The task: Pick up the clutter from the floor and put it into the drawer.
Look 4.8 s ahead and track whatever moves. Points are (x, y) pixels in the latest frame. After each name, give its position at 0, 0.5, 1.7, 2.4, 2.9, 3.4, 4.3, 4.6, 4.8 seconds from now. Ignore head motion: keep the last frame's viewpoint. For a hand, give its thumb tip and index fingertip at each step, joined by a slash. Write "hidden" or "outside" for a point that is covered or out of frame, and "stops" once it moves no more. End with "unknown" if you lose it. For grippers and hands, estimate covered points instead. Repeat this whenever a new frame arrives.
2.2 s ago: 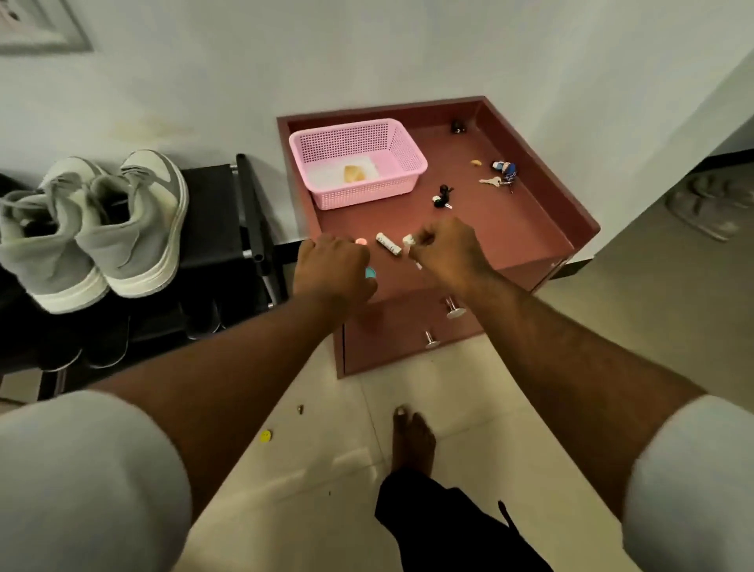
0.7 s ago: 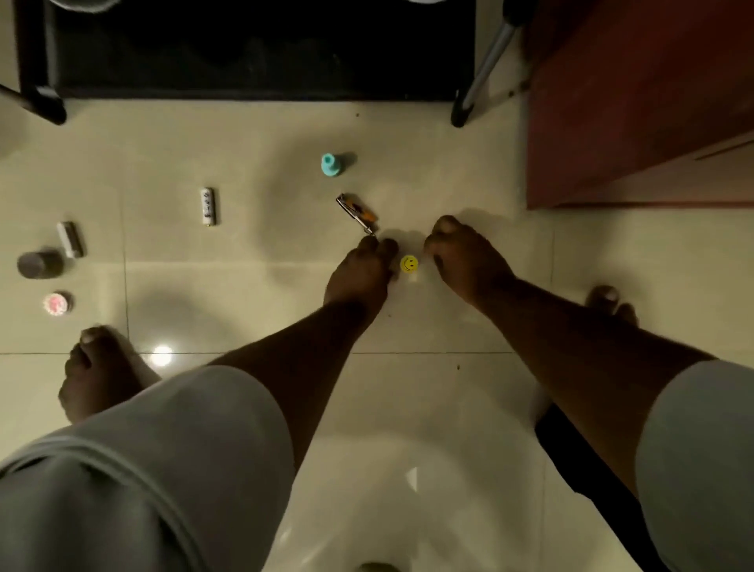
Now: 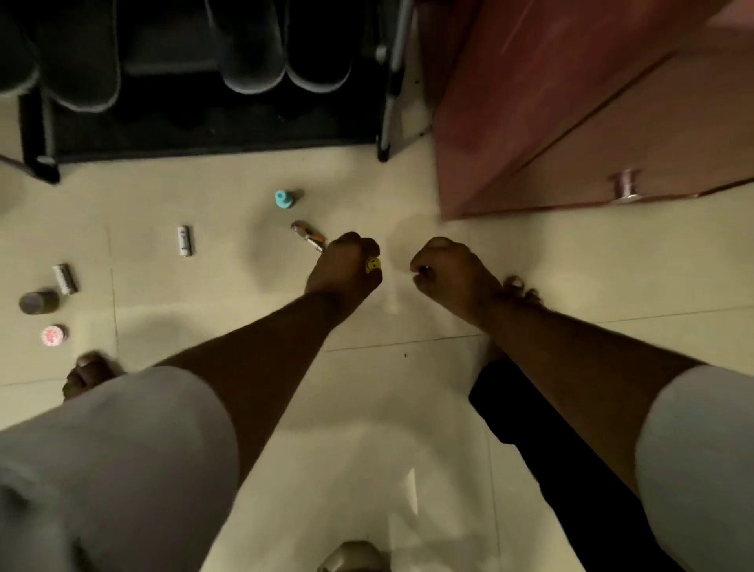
yellow smiley disc: (373, 264) hidden hidden hidden outside stops
teal toy stamp: (284, 198) (284, 198) (284, 198) (406, 143) hidden outside outside stops
orange nail clipper: (309, 235) (309, 235) (309, 235) (331, 271) outside outside hidden hidden hidden
white battery: (64, 278) (64, 278) (64, 278) (64, 278) (64, 278) (64, 278) (64, 278) (64, 278) (80, 300)
right hand: (421, 276)/(414, 269) outside (330, 241)/(325, 245) (340, 275)/(346, 273) outside outside (116, 344)/(121, 298) (118, 299)/(114, 276) (165, 266)/(150, 245)

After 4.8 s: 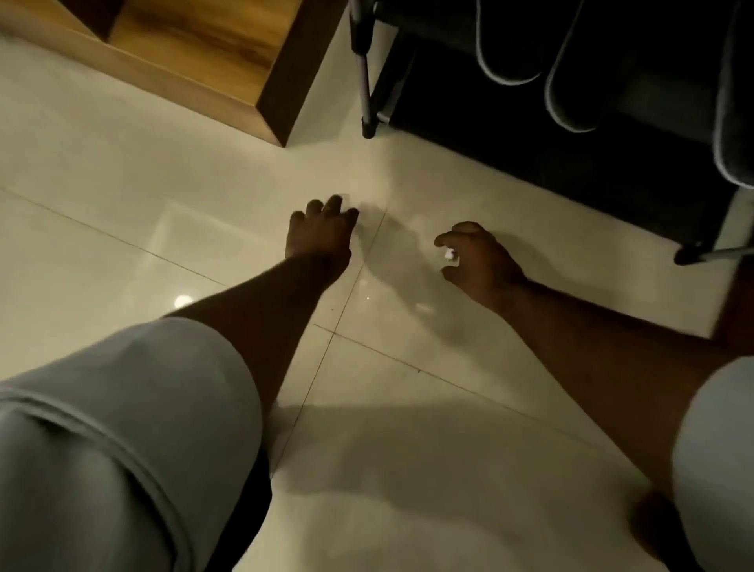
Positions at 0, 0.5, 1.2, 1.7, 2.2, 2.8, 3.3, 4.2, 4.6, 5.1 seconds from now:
white battery: (450, 254) (469, 296) (488, 396) outside hidden outside stops
white battery: (340, 252) (348, 320) (359, 413) outside hidden outside stops
brown tape roll: (307, 236) (307, 236) (307, 236) (307, 236) (307, 236) (307, 236) (307, 236) (318, 254) (612, 337) outside
round pink and white cap: (301, 272) (301, 272) (301, 272) (301, 272) (301, 272) (301, 272) (301, 272) (303, 270) (524, 330) hidden
left hand: (339, 247)/(351, 210) (343, 271)/(352, 253) (359, 415)/(354, 404) outside unknown
right hand: (448, 270)/(438, 242) (453, 307)/(464, 290) (469, 406)/(477, 383) outside unknown

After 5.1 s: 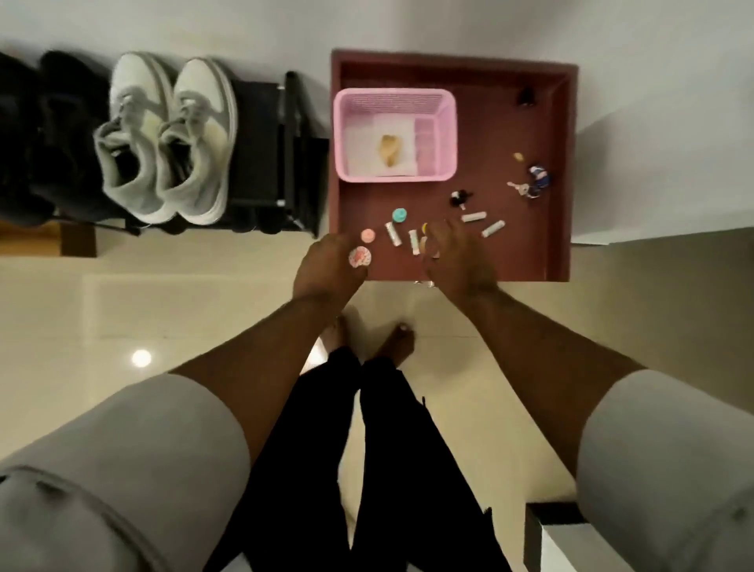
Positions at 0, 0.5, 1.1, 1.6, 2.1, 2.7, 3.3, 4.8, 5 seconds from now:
white battery: (392, 233) (392, 233) (392, 233) (392, 233) (392, 233) (392, 233) (392, 233) (399, 240) (442, 299)
white battery: (413, 242) (413, 242) (413, 242) (413, 242) (413, 242) (413, 242) (415, 240) (429, 324) (429, 324)
brown tape roll: (338, 259) (511, 201) (506, 197) stops
round pink and white cap: (359, 256) (486, 214) (483, 200) stops
round blue cap: (363, 255) (363, 255) (363, 255) (363, 255) (363, 255) (363, 255) (367, 261) (390, 325) (390, 325)
pink toy stamp: (368, 235) (368, 235) (368, 235) (368, 235) (368, 235) (368, 235) (368, 235) (377, 248) (420, 315)
red-brown drawer: hidden hidden hidden (436, 278) (434, 314) (438, 322) stops
left hand: (361, 267)/(357, 254) (485, 210)/(484, 202) (458, 262)/(458, 255) (408, 315)/(414, 278) (405, 361)/(411, 325) (415, 359)/(411, 356) (377, 259)/(363, 254) (377, 249)/(377, 244) (422, 316)/(421, 304)
right hand: (429, 244)/(430, 237) (509, 193)/(512, 191) (486, 251)/(485, 251) (431, 305)/(431, 278) (434, 387)/(428, 351) (442, 349)/(442, 356) (415, 244)/(422, 247) (398, 240)/(407, 246) (444, 306)/(449, 305)

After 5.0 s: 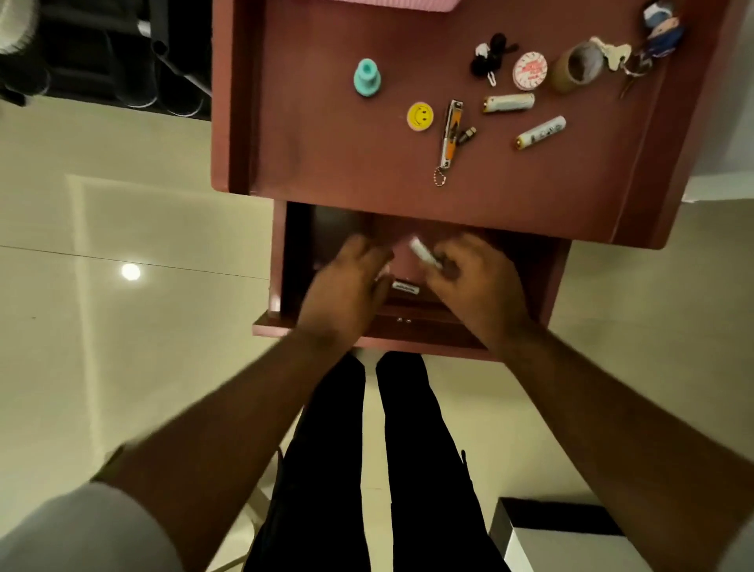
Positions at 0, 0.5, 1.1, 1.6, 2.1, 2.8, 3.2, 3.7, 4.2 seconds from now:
yellow smiley disc: (419, 116) (419, 116) (419, 116) (419, 116) (419, 116) (425, 128) (358, 278) hidden hidden
teal toy stamp: (366, 78) (370, 79) (374, 81) (411, 266) (400, 262) (389, 257) stops
orange nail clipper: (450, 134) (450, 134) (453, 122) (450, 231) (450, 263) (458, 266) stops
white battery: (424, 252) (466, 291) (465, 298) stops
white battery: (541, 132) (541, 132) (541, 132) (541, 132) (541, 132) (541, 132) (541, 132) (541, 132) (530, 160)
pink toy stamp: (383, 274) (408, 275) (430, 277) stops
left hand: (385, 276)/(389, 256) (429, 272)/(435, 256) (393, 91)/(383, 39) (416, 269)/(416, 249) (392, 256)/(390, 245) (424, 133)/(430, 108) (363, 281)/(357, 268) (364, 259)/(364, 246) (507, 101)/(500, 87)
right hand: (424, 263)/(435, 263) (483, 287)/(477, 291) (436, 122)/(459, 137) (457, 241)/(467, 236) (455, 265)/(457, 264) (467, 139)/(468, 141) (422, 278)/(423, 280) (418, 254)/(422, 254) (542, 161)/(529, 145)

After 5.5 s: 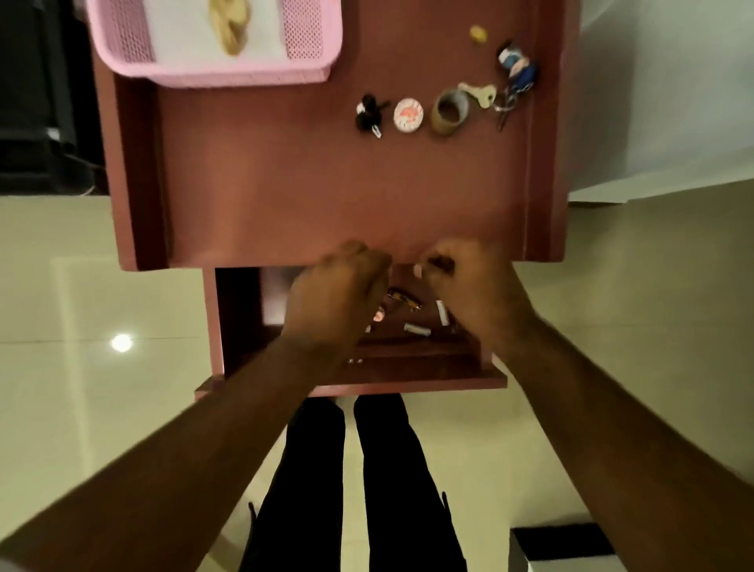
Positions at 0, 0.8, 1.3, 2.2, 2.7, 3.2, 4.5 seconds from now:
brown tape roll: (449, 111) (351, 305) (309, 296) hidden hidden (310, 293) (310, 293)
round pink and white cap: (408, 114) (408, 114) (411, 114) (417, 114) (328, 313) (316, 335) (322, 328)
black and white figurine: (371, 114) (291, 328) hidden hidden hidden (273, 313) (273, 313)
key with blue figure keychain: (512, 78) (512, 78) (513, 72) (514, 61) (442, 220) (363, 304) (367, 317)
left hand: (385, 271)/(384, 270) (294, 334)/(296, 308) (270, 311)/(274, 304) (415, 121)/(418, 99) (335, 322)/(335, 290) (313, 339)/(318, 332) outside
right hand: (418, 265)/(417, 267) (347, 318)/(347, 295) (302, 308)/(297, 276) (481, 93)/(467, 71) (464, 205)/(454, 185) (352, 339)/(342, 330) (484, 23)/(480, 22)

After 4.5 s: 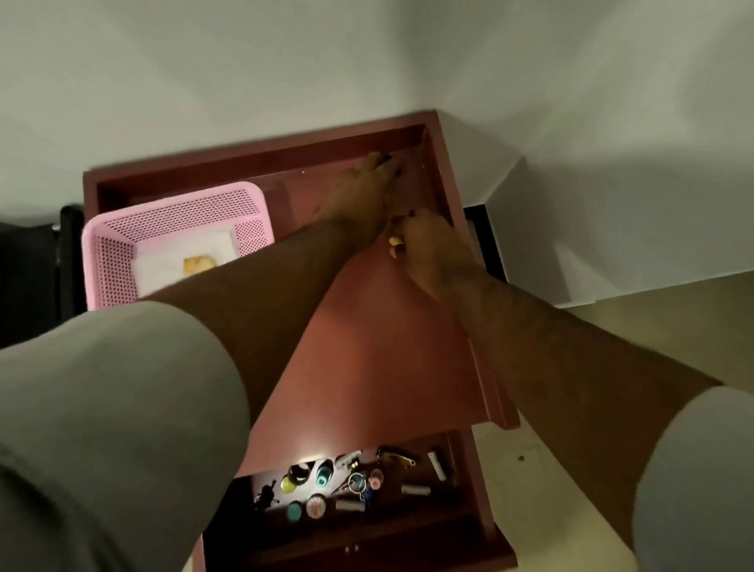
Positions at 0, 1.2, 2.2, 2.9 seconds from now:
small yellow nut-shaped piece: (395, 242) (384, 436) hidden hidden
red-brown drawer: (351, 513) (351, 513) (324, 470) (306, 461)
left hand: (374, 196)/(396, 157) (249, 476)/(251, 465) (284, 484)/(277, 411) (269, 465)/(289, 432)
right hand: (396, 237)/(395, 233) (384, 432)/(387, 437) (358, 457)/(343, 420) (360, 455)/(348, 400)

